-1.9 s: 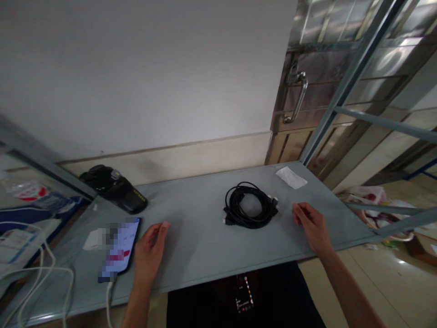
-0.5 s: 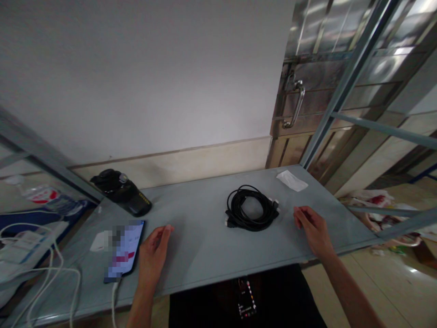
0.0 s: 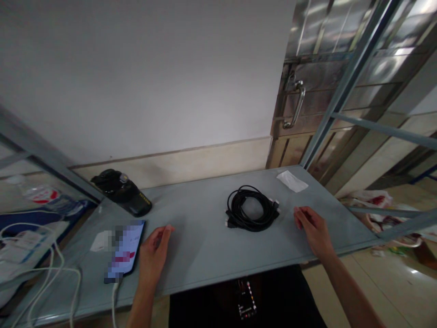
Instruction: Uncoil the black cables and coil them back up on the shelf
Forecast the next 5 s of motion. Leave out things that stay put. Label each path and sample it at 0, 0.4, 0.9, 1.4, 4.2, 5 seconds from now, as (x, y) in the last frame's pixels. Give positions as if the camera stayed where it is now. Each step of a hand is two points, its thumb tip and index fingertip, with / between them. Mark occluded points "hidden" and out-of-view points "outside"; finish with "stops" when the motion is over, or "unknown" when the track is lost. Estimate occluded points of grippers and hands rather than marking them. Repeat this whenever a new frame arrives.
black cable: (252, 208) (252, 208) (261, 200) (282, 190) hidden (206, 283)
right hand: (295, 208)/(297, 219) (259, 223)/(261, 215) (250, 218)/(254, 215) (273, 197)/(273, 201) unknown

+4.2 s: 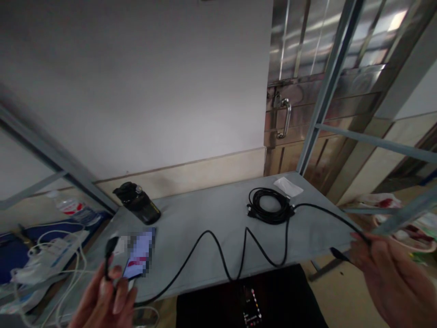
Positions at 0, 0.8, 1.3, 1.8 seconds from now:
black cable: hidden (210, 283) (201, 234) (194, 218)

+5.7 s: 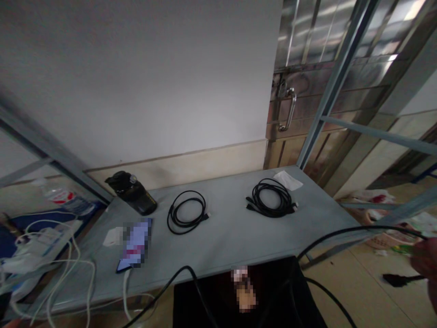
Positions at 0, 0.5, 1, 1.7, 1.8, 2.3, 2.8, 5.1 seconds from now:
black cable: hidden hidden (220, 248) (190, 274) (190, 273) (203, 264) (206, 250) (185, 211)

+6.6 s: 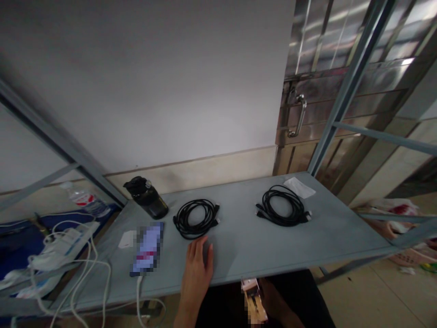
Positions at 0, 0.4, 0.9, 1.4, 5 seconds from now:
right hand: (255, 291)/(251, 282) (243, 296)/(245, 276) (241, 297)/(244, 278) unknown

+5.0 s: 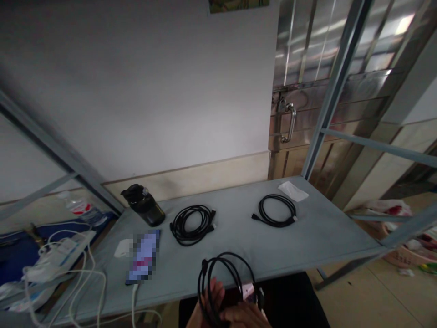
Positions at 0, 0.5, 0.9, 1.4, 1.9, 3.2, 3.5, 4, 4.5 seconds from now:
black cable: hidden hidden hidden (192, 208) (193, 216) (192, 220) stops

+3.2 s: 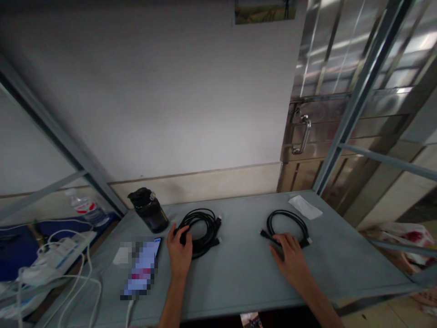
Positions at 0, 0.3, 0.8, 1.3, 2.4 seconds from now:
black cable: (287, 229) (287, 229) (285, 235) (284, 235) (263, 248)
left hand: (187, 232)/(188, 228) (189, 233)/(188, 229) (200, 238)/(202, 237) (249, 266)/(252, 261) (249, 263)/(249, 276)
right hand: (272, 245)/(273, 238) (271, 245)/(273, 238) (271, 246)/(273, 247) (272, 246)/(274, 249) (253, 268)/(252, 269)

